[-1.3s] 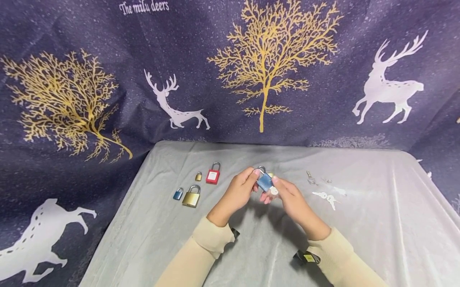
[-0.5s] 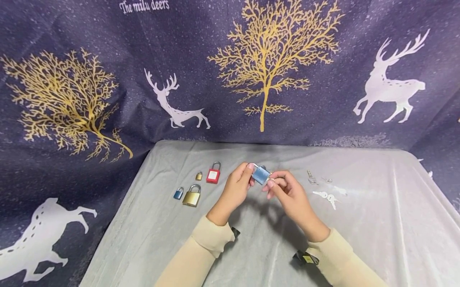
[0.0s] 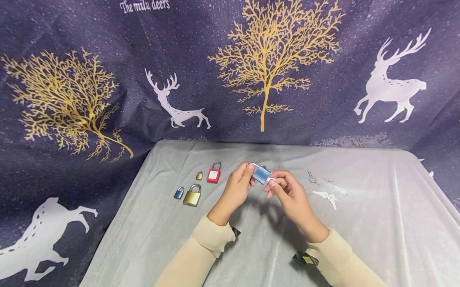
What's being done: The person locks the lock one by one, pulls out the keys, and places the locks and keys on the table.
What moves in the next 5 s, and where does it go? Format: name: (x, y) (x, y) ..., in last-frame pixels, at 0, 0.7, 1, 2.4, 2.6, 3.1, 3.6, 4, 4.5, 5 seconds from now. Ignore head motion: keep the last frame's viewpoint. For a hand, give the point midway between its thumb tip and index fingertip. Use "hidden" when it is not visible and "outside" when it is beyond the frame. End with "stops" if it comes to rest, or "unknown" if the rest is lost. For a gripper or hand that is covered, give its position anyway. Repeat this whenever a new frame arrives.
large blue padlock: (261, 175) (262, 175) (262, 174) (239, 161) (238, 162) (228, 160) (215, 160) (200, 160) (186, 169) (183, 175)
silver key: (271, 180) (272, 180) (272, 180) (275, 173) (276, 172) (280, 171) (296, 168) (310, 168) (327, 171) (344, 173)
left hand: (253, 170) (254, 171) (254, 171) (231, 158) (231, 156) (224, 154) (215, 157) (197, 157) (183, 166) (180, 173)
right hand: (270, 182) (271, 181) (271, 181) (275, 174) (276, 174) (281, 171) (297, 169) (313, 170) (331, 173) (349, 175)

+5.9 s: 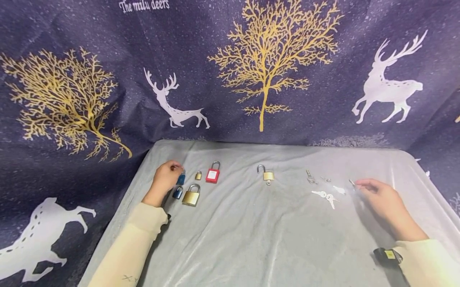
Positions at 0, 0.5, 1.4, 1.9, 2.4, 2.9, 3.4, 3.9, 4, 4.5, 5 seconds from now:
silver key: (354, 184) (353, 190) (355, 192) stops
left hand: (180, 166) (202, 163) (247, 166) (254, 167) (255, 170) (257, 171) (259, 170) (260, 166) stops
right hand: (357, 184) (357, 191) (360, 194) (356, 184) (325, 180) (297, 176) (282, 178) (266, 178) (264, 178) (268, 173) (270, 173)

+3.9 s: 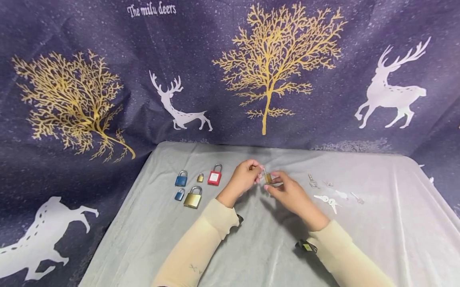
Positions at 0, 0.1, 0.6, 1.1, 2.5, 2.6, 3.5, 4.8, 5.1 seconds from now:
medium brass padlock: (268, 178) (268, 177) (270, 173) (272, 173) (268, 169) (268, 169) (269, 169) (253, 163) (244, 164)
left hand: (262, 169) (263, 168) (262, 167) (264, 170) (262, 165) (263, 165) (263, 166) (249, 158) (241, 161)
right hand: (268, 181) (267, 181) (270, 176) (272, 176) (275, 175) (275, 174) (276, 175) (277, 172) (282, 174)

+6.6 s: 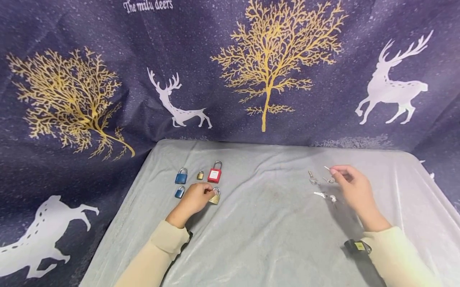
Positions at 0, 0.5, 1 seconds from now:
small silver key: (328, 168) (343, 171) (347, 176)
right hand: (333, 170) (349, 171) (351, 175)

